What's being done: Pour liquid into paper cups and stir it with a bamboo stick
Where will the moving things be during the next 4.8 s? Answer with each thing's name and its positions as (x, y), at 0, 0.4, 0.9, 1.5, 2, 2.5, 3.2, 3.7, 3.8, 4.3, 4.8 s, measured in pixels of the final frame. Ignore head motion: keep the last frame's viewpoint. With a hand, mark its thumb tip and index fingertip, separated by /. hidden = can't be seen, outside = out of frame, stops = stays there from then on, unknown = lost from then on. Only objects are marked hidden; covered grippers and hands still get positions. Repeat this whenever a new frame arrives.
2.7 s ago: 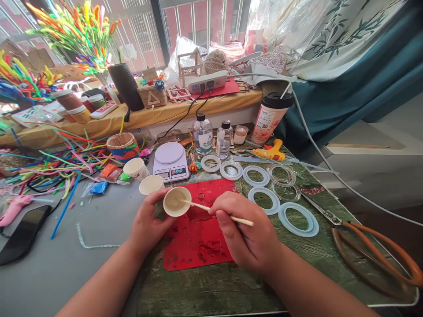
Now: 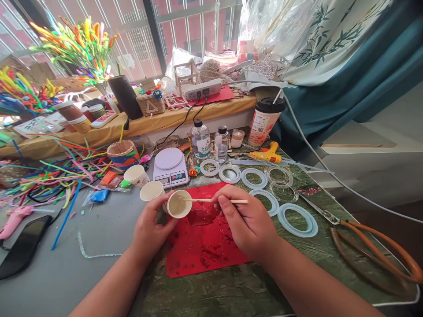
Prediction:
white paper cup: (178, 204) (178, 205) (178, 204) (177, 207) (178, 213) (177, 212) (177, 212) (174, 210) (174, 211) (180, 216) (177, 211)
left hand: (176, 212)/(169, 196) (176, 212)/(168, 196) (176, 212)/(167, 196) (175, 211)/(168, 197) (179, 217)/(172, 200) (179, 217)/(176, 200) (176, 214)/(173, 198) (172, 212)/(171, 196) (172, 212)/(171, 197) (178, 217)/(176, 201) (174, 212)/(173, 198)
right hand: (219, 196)/(215, 212) (219, 197)/(215, 213) (220, 198)/(215, 215) (221, 197)/(215, 211) (225, 196)/(216, 206) (222, 198)/(214, 209) (222, 207)/(214, 220) (223, 194)/(216, 207) stops

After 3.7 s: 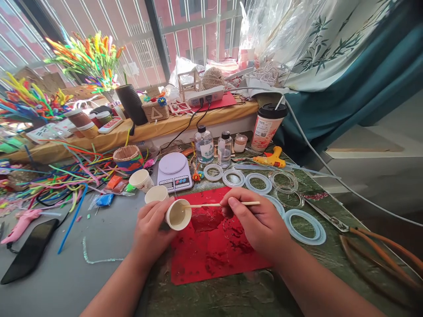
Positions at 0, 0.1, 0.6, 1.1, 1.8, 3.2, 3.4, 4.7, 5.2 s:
white paper cup: (178, 215) (178, 216) (185, 221) (182, 216) stops
bamboo stick: (221, 205) (218, 210) (222, 208) (222, 212) (214, 225) (218, 213) stops
right hand: (228, 199)/(221, 212) (227, 198)/(221, 212) (230, 199)/(225, 213) (229, 201)/(224, 217) (221, 218)/(217, 233) (224, 202)/(220, 217) (225, 202)/(220, 216) (224, 204)/(220, 221) (224, 200)/(220, 216)

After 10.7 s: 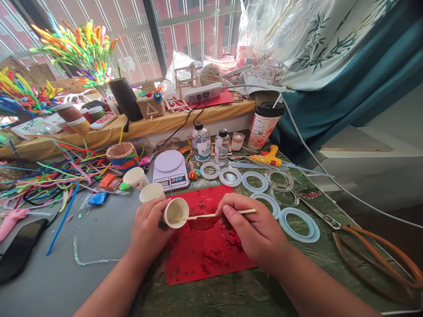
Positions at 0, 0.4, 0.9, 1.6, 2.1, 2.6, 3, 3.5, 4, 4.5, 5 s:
bamboo stick: (217, 215) (216, 211) (217, 213) (215, 211) (216, 211) (213, 213) (217, 207) (217, 210) (208, 221) (213, 211) (215, 212)
right hand: (225, 205)/(219, 221) (224, 200)/(217, 215) (223, 201)/(217, 216) (222, 199)/(216, 213) (222, 199)/(218, 215) (222, 202)/(216, 218) (221, 204)/(215, 219) (220, 204)/(215, 220) (217, 209)/(212, 225) (217, 206)/(213, 217) (221, 205)/(214, 218)

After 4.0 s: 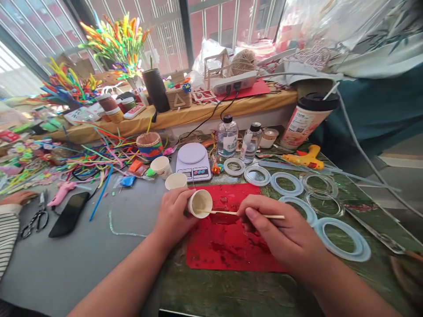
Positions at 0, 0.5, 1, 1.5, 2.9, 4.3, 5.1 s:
bamboo stick: (238, 214) (243, 204) (246, 206) (245, 208) (242, 201) (244, 196) (247, 194)
right hand: (249, 203)/(242, 218) (249, 200)/(242, 211) (254, 200)/(244, 212) (252, 200)/(242, 211) (254, 188)/(249, 201) (259, 183)/(255, 194) (261, 182)/(257, 193)

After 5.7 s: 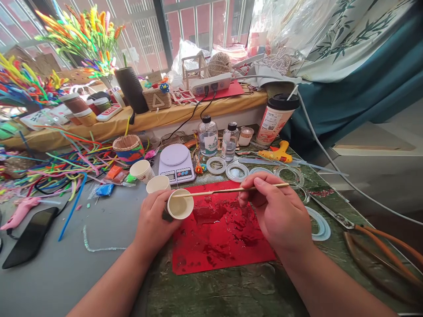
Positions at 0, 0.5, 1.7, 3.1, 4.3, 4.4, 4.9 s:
bamboo stick: (231, 190) (232, 189) (232, 188) (232, 190) (239, 189) (240, 192) (221, 204)
right hand: (250, 178)/(246, 187) (251, 177)/(247, 186) (253, 176)/(248, 184) (254, 178)/(251, 186) (262, 177)/(258, 186) (261, 181)/(256, 190) (232, 191)/(228, 205)

